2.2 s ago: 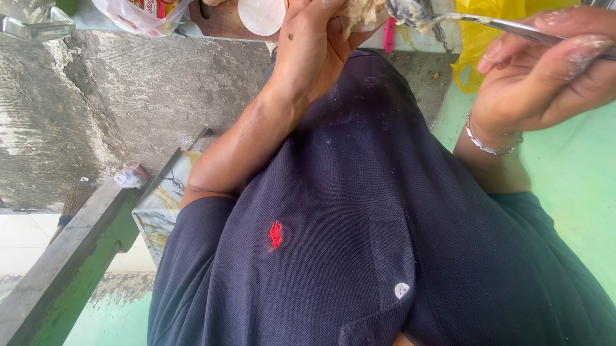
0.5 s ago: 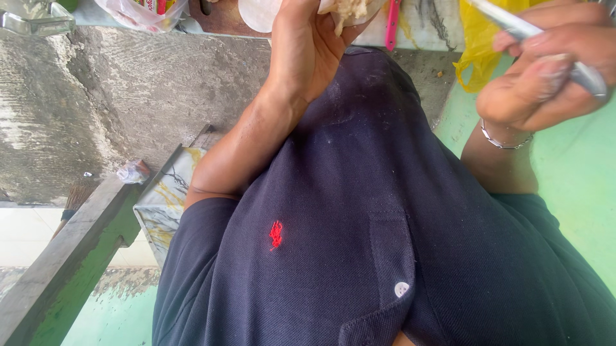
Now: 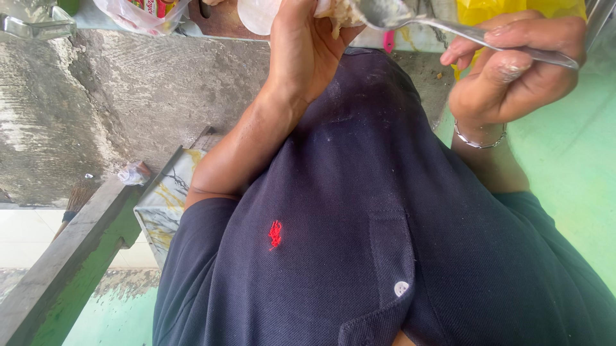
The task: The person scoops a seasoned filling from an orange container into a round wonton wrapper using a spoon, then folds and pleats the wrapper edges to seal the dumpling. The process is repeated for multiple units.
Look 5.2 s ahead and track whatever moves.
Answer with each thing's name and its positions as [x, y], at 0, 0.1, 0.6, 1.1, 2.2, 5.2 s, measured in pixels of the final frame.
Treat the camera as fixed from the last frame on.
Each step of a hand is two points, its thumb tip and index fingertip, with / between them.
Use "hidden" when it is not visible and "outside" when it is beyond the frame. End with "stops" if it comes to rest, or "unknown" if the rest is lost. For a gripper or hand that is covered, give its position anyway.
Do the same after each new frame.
metal spoon: [460, 30] [465, 34] [487, 22] [490, 10] [463, 18] outside
filled wonton dumpling: [339, 12] [339, 12] [348, 8] [346, 5] outside hidden
right hand: [515, 61]/[513, 26] [523, 61]/[518, 26] [583, 32]/[556, 19] [587, 24]/[554, 12] [504, 40]/[505, 24] unknown

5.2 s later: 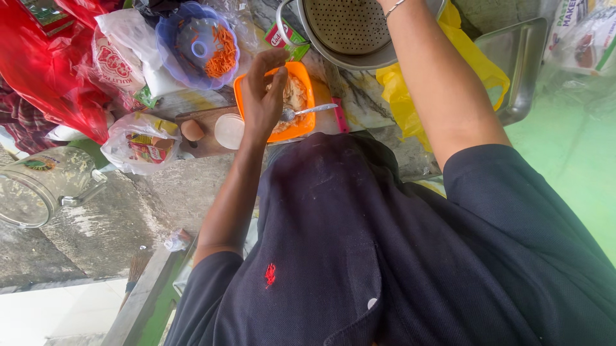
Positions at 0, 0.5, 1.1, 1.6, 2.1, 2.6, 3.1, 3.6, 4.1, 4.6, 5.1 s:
metal spoon: [308, 111] [308, 111] [308, 111] [308, 111] [308, 111] [308, 111] [308, 111] [317, 130] [313, 131] [299, 135] [320, 131]
round wonton wrapper: [230, 131] [230, 131] [230, 131] [230, 131] [230, 131] [263, 139] [277, 194] [261, 158] [244, 156] stops
left hand: [283, 67]/[284, 50] [276, 87]/[275, 67] [258, 122]/[251, 139] [258, 156]/[248, 151] [278, 127]/[253, 110] [269, 120]/[263, 119] [282, 152]/[285, 143] [254, 125]/[275, 117] [234, 127]/[252, 115] stops

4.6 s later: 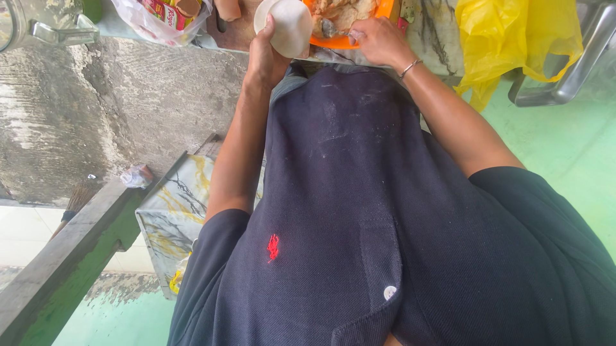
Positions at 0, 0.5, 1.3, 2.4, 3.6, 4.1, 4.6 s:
metal spoon: [346, 34] [382, 26] [451, 2] [459, 8] [449, 26] [441, 28] [481, 15]
round wonton wrapper: [289, 27] [290, 23] [369, 5] [387, 7] [421, 37] [408, 47] [404, 47]
left hand: [267, 9]/[288, 2] [271, 4]/outside outside outside outside outside/[373, 1] [323, 4]/outside
right hand: [351, 31]/[345, 39] [377, 22]/[376, 36] [462, 26]/outside [480, 36]/outside [490, 48]/[455, 29] [478, 46]/[436, 20] [505, 44]/[480, 13]

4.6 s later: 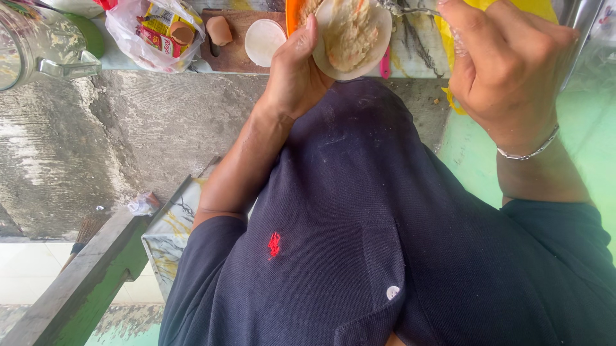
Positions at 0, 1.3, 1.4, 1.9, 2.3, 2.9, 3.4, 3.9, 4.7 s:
metal spoon: [431, 12] [377, 45] [382, 36] [402, 20] [385, 28] [369, 36] [361, 40] [336, 46] [407, 14]
round wonton wrapper: [352, 37] [333, 25] [334, 20] [344, 32] [345, 32] [336, 28] [277, 36] [265, 44] [327, 27]
left hand: [305, 17]/[350, 9] outside outside [290, 4]/outside [286, 11]/outside outside [238, 14]/outside [229, 26]/[257, 10] [291, 2]/outside
right hand: [474, 42]/[447, 15] [412, 69]/[398, 46] [420, 63]/[401, 40] [462, 43]/[421, 28] [495, 36]/[462, 4] [489, 33]/[473, 21] [367, 32]/[365, 34] [336, 37]/[335, 36] [424, 21]/[408, 9]

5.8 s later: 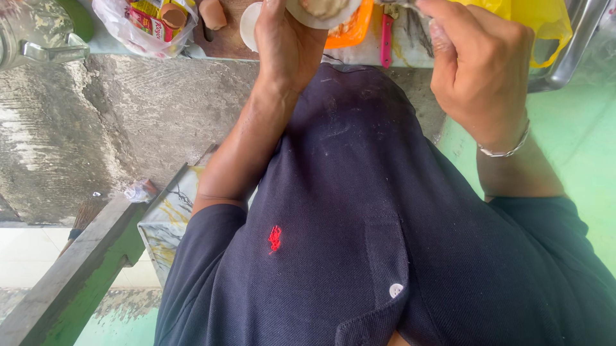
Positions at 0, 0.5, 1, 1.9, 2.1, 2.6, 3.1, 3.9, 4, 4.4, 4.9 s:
metal spoon: [412, 6] [364, 32] [385, 8] [399, 19] [416, 2] [406, 46] [425, 7] [415, 29] [422, 18] [415, 11] [407, 3]
round wonton wrapper: [322, 10] [321, 10] [320, 10] [336, 22] [342, 22] [354, 27] [350, 37] [341, 33] [343, 30] [350, 24] [343, 16]
right hand: [445, 28]/[425, 8] [389, 61]/[379, 32] [422, 50]/[404, 20] [483, 49]/[425, 24] [475, 47]/[421, 29] [480, 56]/[436, 50] [500, 31]/[453, 11] [493, 58]/[445, 42] [497, 50]/[451, 31] [518, 33]/[477, 6] [487, 35]/[451, 10]

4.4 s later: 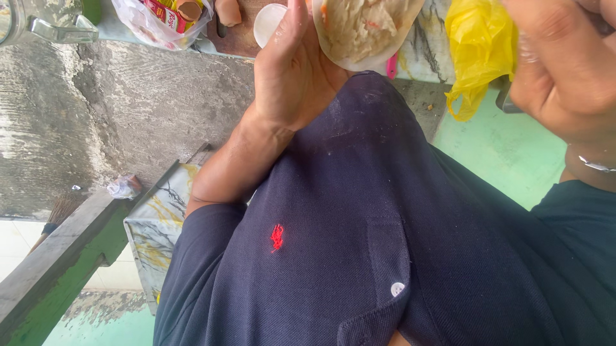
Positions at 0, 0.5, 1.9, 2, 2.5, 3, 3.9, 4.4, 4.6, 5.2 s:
metal spoon: [430, 18] [422, 10] outside outside [409, 24] outside [418, 31] [424, 26] [410, 34] [406, 21]
round wonton wrapper: [366, 26] [359, 19] [355, 19] [357, 17] [362, 13] [361, 8] [367, 14] [353, 18] [349, 17] [333, 20]
left hand: outside outside [282, 19]/outside [285, 12]/outside outside outside outside outside outside outside
right hand: [522, 45]/[489, 17] [494, 45]/[463, 19] [537, 3]/outside [532, 3]/outside [455, 39]/[442, 26] [550, 20]/[531, 2] [470, 47]/[453, 35] [475, 53]/[449, 34] [462, 48]/[436, 40] [462, 48]/[429, 31]

